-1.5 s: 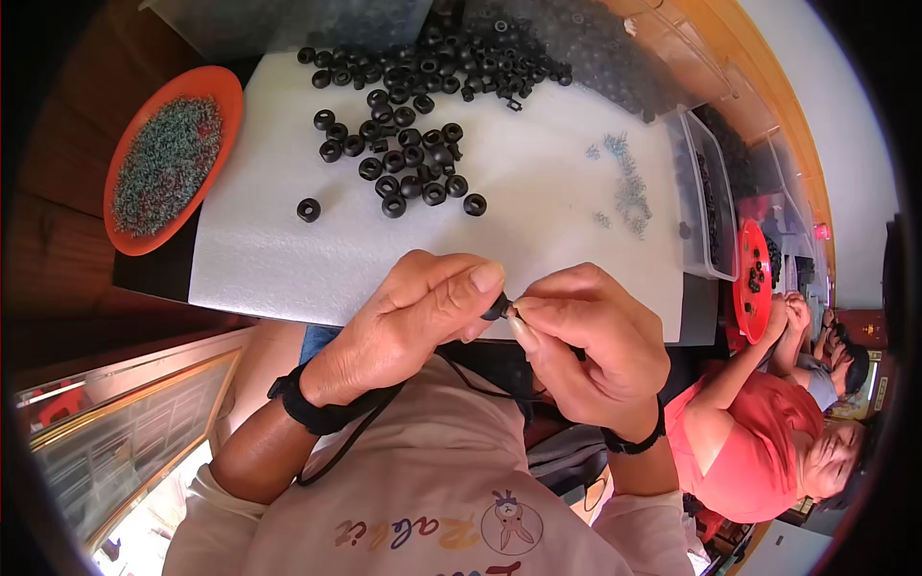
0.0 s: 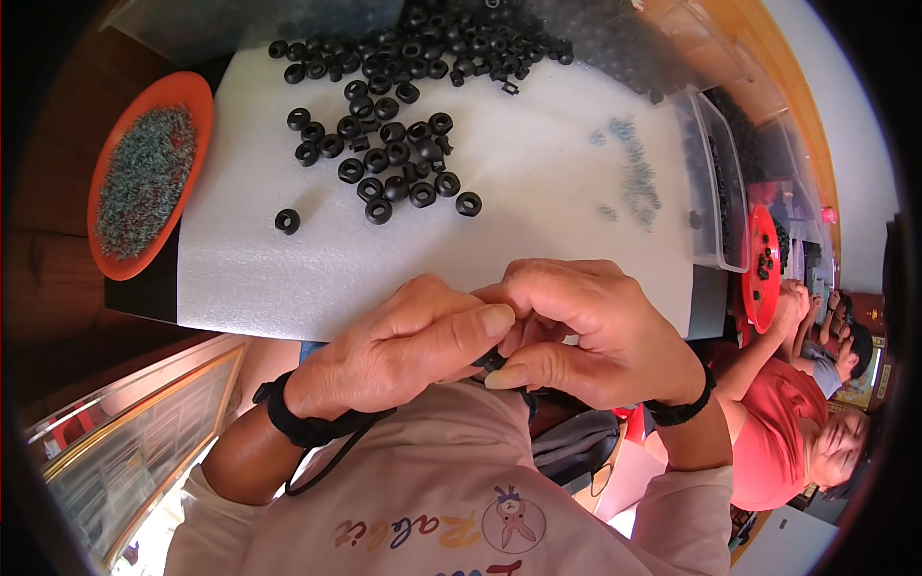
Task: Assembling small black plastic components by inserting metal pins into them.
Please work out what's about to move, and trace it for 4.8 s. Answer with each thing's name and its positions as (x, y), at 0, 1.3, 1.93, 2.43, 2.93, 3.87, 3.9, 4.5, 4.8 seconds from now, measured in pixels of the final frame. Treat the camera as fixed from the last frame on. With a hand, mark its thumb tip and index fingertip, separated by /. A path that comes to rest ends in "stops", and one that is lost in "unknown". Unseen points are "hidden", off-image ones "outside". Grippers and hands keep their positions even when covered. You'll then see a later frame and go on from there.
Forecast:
round black plastic bead housing: (488, 356) (480, 286) (486, 279) (484, 328) (481, 341) (476, 288) (476, 287) (471, 284) (475, 295)
small black plastic insert: (496, 364) (500, 293) (502, 287) (490, 349) (480, 355) (495, 296) (495, 296) (515, 280) (504, 296)
left hand: (502, 311)/(461, 371) (464, 247)/(478, 319) (464, 244)/(488, 306) (481, 278)/(472, 346) (489, 297)/(465, 362) (453, 246)/(467, 318) (453, 247)/(466, 318) (445, 236)/(454, 321) unknown
right hand: (495, 383)/(517, 335) (500, 303)/(515, 286) (513, 303)/(515, 281) (480, 374)/(484, 286) (470, 380)/(487, 320) (494, 307)/(502, 287) (495, 305)/(502, 285) (532, 295)/(534, 273) (519, 313)/(515, 297)

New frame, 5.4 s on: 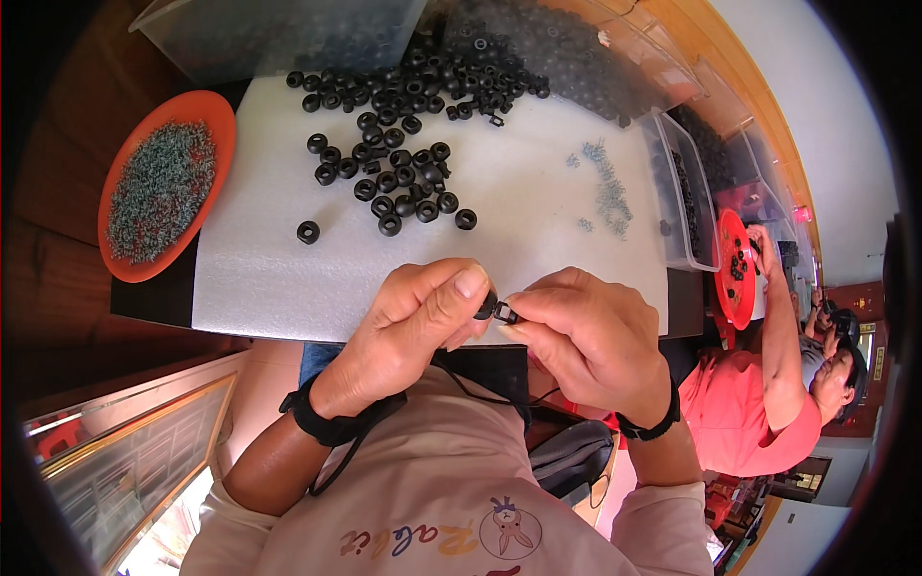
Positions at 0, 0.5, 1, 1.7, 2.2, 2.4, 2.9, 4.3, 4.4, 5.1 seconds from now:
round black plastic bead housing: (486, 305) (490, 316) (490, 314) (491, 318) (490, 315) (490, 318) (490, 313) (493, 344) stops
small black plastic insert: (506, 312) (507, 326) (508, 325) (506, 330) (508, 325) (508, 329) (512, 325) (505, 355) (505, 356) (496, 356)
left hand: (471, 261)/(469, 325) (489, 278)/(460, 334) (486, 274)/(461, 329) (488, 278)/(465, 336) (483, 275)/(464, 333) (484, 279)/(466, 332) (485, 274)/(465, 333) (505, 304)/(496, 350) (510, 310)/(494, 357) (499, 303)/(497, 352)
right hand: (506, 331)/(518, 306) (516, 345)/(527, 321) (515, 345)/(529, 319) (506, 346)/(523, 324) (509, 339)/(520, 317) (508, 339)/(520, 318) (527, 336)/(526, 318) (504, 370)/(509, 299) (501, 372)/(498, 303) (494, 382)/(475, 291)

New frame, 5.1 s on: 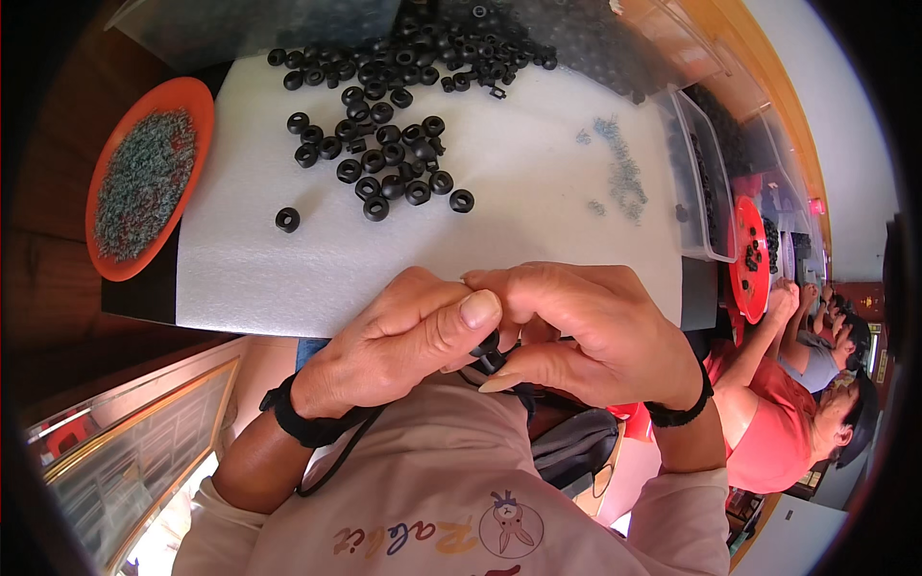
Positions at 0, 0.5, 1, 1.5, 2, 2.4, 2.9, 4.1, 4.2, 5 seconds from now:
round black plastic bead housing: (486, 344) (471, 339) (475, 329) (466, 303) (472, 260) (474, 260) (466, 274) (487, 298) stops
small black plastic insert: (491, 361) (476, 350) (478, 339) (478, 317) (491, 262) (487, 256) (487, 268) (529, 296) stops
left hand: (495, 304)/(495, 354) (478, 283)/(450, 363) (481, 276)/(455, 349) (454, 262)/(473, 321) (457, 250)/(491, 267) (454, 254)/(499, 248) (463, 282)/(488, 269) (476, 281)/(501, 308) (477, 280)/(502, 307) (473, 265)/(485, 307)
right hand: (489, 389)/(468, 288) (475, 385)/(474, 315) (473, 361)/(482, 296) (484, 326)/(493, 270) (496, 289)/(502, 246) (481, 281)/(503, 226) (499, 299)/(502, 255) (550, 295)/(539, 293) (548, 296)/(535, 293) (540, 312)/(537, 290)

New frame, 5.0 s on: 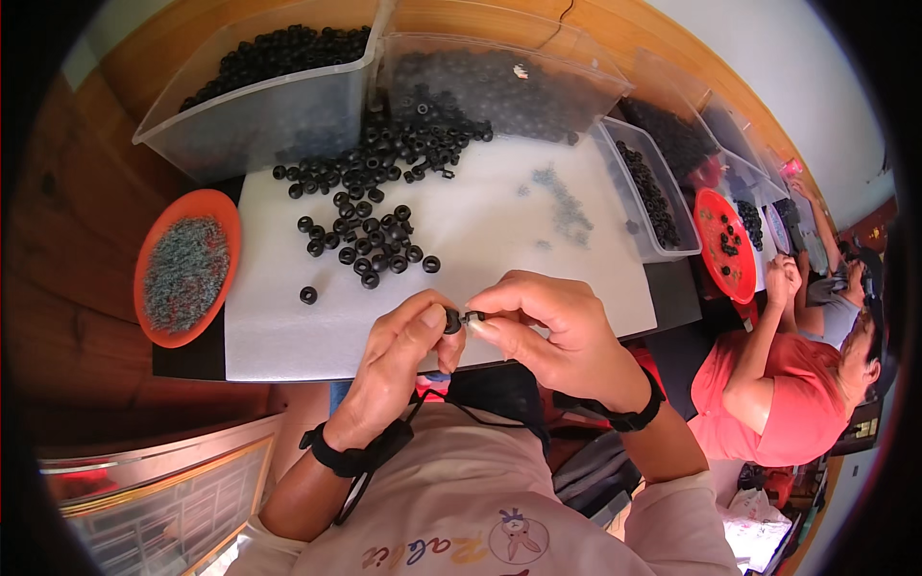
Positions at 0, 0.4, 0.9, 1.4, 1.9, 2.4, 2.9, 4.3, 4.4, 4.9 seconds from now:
round black plastic bead housing: (449, 321) (454, 331) (464, 341) (459, 342) (461, 340) (464, 348) (460, 349) (442, 327) (447, 321) (447, 298)
small black plastic insert: (474, 317) (477, 333) (478, 345) (473, 345) (475, 345) (473, 354) (465, 357) (452, 332) (458, 324) (458, 296)
left hand: (433, 302)/(455, 334) (438, 310)/(457, 345) (454, 313)/(460, 357) (452, 315)/(449, 357) (451, 315)/(443, 357) (458, 322)/(443, 358) (453, 321)/(459, 369) (428, 301)/(454, 343) (426, 298)/(458, 335) (424, 287)/(466, 300)
right hand: (488, 326)/(479, 310) (485, 345)/(481, 320) (498, 354)/(495, 333) (484, 357)/(499, 338) (492, 362)/(490, 334) (486, 374)/(485, 340) (466, 376)/(458, 329) (451, 344)/(454, 300) (456, 340)/(467, 308) (450, 320)/(457, 282)

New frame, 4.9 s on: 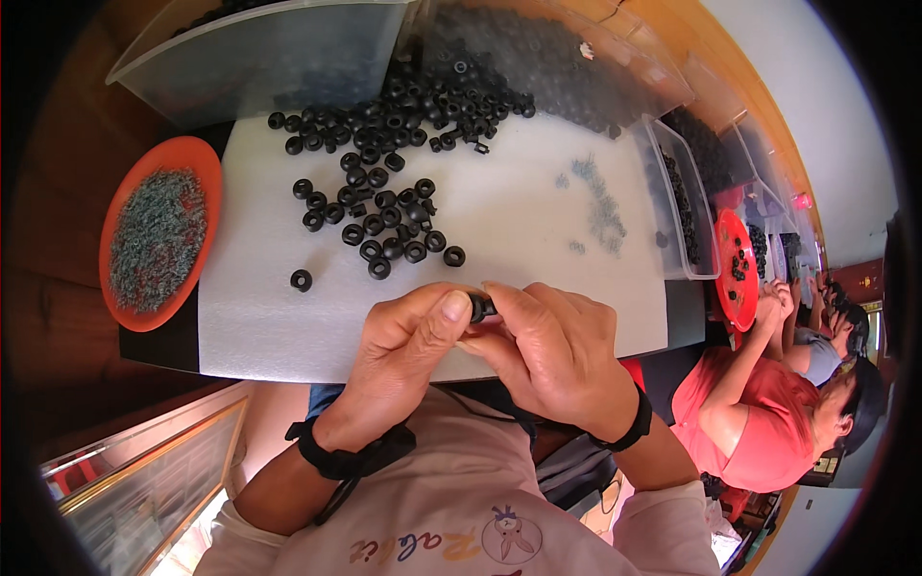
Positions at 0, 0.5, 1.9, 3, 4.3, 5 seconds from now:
round black plastic bead housing: (475, 307) (480, 310) (478, 310) (477, 310) (475, 326) (476, 333)
small black plastic insert: (488, 307) (487, 311) hidden hidden (488, 212) (472, 192)
left hand: (453, 295)/(494, 309) (456, 304)/(491, 310) (472, 306)/(478, 313) (469, 307)/(483, 318) (455, 303)/(476, 351) (463, 315)/(470, 359)
right hand: (473, 330)/(493, 292) (479, 330)/(494, 281) (481, 320)/(491, 292) (480, 326)/(490, 293) (499, 206)/(512, 222) (489, 152)/(490, 147)

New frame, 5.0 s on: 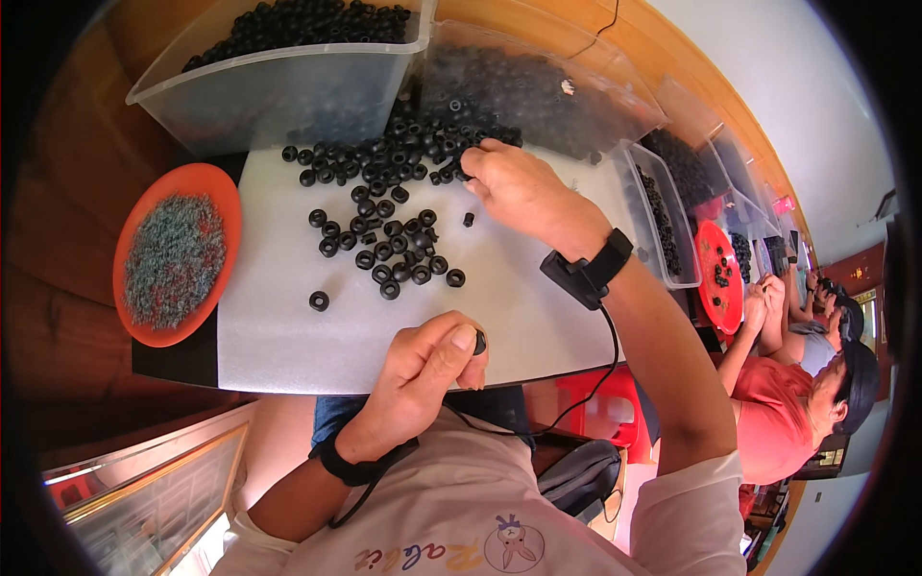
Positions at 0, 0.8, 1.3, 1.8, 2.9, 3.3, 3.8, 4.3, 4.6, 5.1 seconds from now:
round black plastic bead housing: (477, 341) (462, 345) (465, 348) (469, 359) (480, 379) (487, 389) (473, 376) (465, 370) (533, 370) hidden
small black plastic insert: (462, 173) (498, 326) (502, 339) (496, 363) (492, 388) (493, 398) hidden hidden hidden hidden
left hand: (465, 325)/(472, 366) (444, 323)/(472, 362) (450, 324)/(471, 366) (457, 329)/(465, 373) (478, 350)/(456, 389) (495, 359)/(476, 401) (467, 337)/(457, 394) (442, 333)/(439, 387) (433, 342)/(441, 405) (436, 319)/(437, 387)
right hand: (481, 182)/(482, 178) (510, 325)/(506, 320) (511, 351)/(505, 325) (498, 373)/(507, 346) (497, 399)/(509, 372) (496, 419)/(475, 352) (472, 405)/(474, 352) (471, 382)/(482, 350) (525, 385)/(545, 349) (683, 233)/(680, 218)

